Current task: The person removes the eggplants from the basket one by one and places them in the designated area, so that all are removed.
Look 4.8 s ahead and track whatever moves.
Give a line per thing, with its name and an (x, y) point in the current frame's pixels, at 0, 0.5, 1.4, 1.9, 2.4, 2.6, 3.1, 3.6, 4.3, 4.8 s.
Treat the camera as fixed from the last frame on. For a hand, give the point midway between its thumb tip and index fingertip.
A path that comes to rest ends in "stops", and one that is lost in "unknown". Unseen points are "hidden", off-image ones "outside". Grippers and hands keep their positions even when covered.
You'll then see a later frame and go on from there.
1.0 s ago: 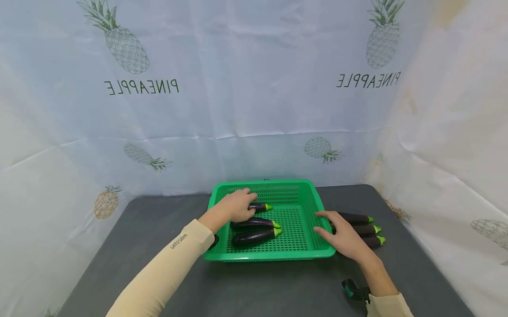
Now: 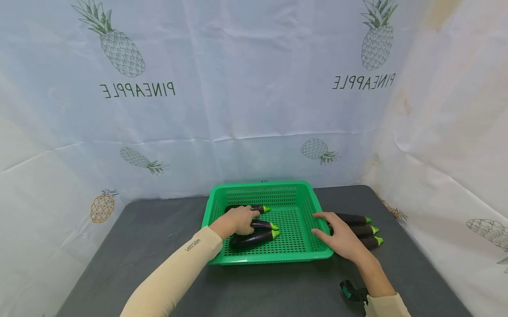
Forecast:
dark purple eggplant: (254, 225) (253, 224) (252, 210) (248, 210) (240, 208) (234, 205) (220, 199) (203, 200) (187, 206) (181, 212)
left hand: (257, 226) (256, 226) (252, 215) (249, 213) (240, 209) (234, 206) (217, 201) (201, 203) (185, 208) (179, 216)

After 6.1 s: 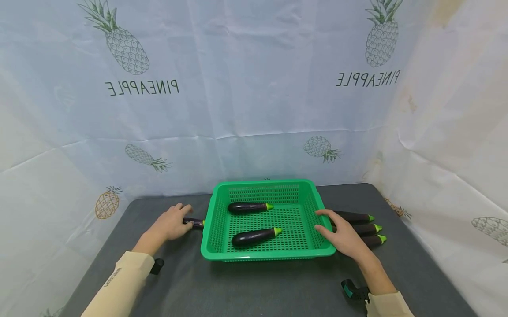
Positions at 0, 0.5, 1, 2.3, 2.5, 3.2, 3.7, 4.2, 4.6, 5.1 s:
left hand: (191, 221) (194, 205) (215, 190) (254, 199) (255, 201) (256, 207) (256, 208) (261, 205) (261, 204) (255, 204)

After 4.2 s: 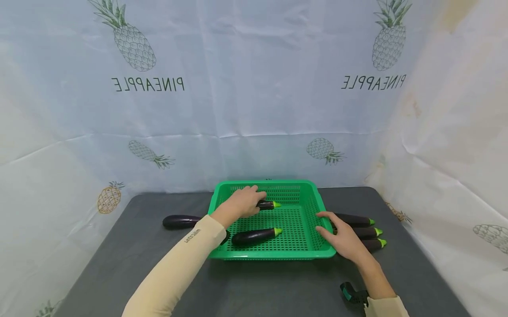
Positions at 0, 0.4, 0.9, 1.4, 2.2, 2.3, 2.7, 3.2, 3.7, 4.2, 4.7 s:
dark purple eggplant: (260, 205) (260, 204) (257, 204) (239, 200) (205, 202) (200, 202) (188, 207) (185, 221) (185, 231) stops
left hand: (263, 205) (263, 204) (257, 204) (235, 201) (203, 204) (199, 204) (185, 209) (185, 225) (189, 233) (191, 233) (190, 227)

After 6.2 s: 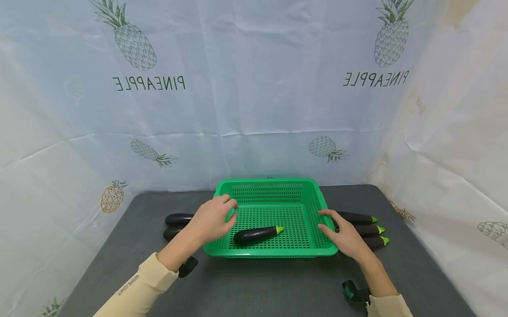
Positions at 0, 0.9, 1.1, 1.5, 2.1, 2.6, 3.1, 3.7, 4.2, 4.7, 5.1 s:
dark purple eggplant: (258, 234) (258, 234) (258, 234) (260, 234) (261, 234) (261, 234) (263, 231) (259, 227) (249, 216) (227, 209) (211, 211)
left hand: (235, 216) (268, 228) (270, 229) (271, 229) (270, 234) (270, 234) (270, 232) (266, 227) (254, 218) (230, 211) (213, 211)

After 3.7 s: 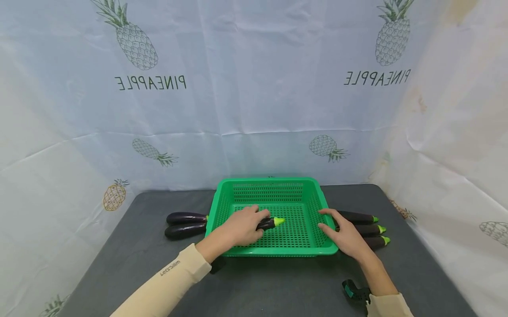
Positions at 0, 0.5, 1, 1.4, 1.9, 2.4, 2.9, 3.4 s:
dark purple eggplant: (260, 225) (249, 215) (228, 208) (211, 209) (195, 213) (189, 220) (187, 230) (186, 239)
left hand: (266, 226) (255, 217) (231, 210) (214, 210) (198, 213) (191, 221) (191, 231) (197, 238)

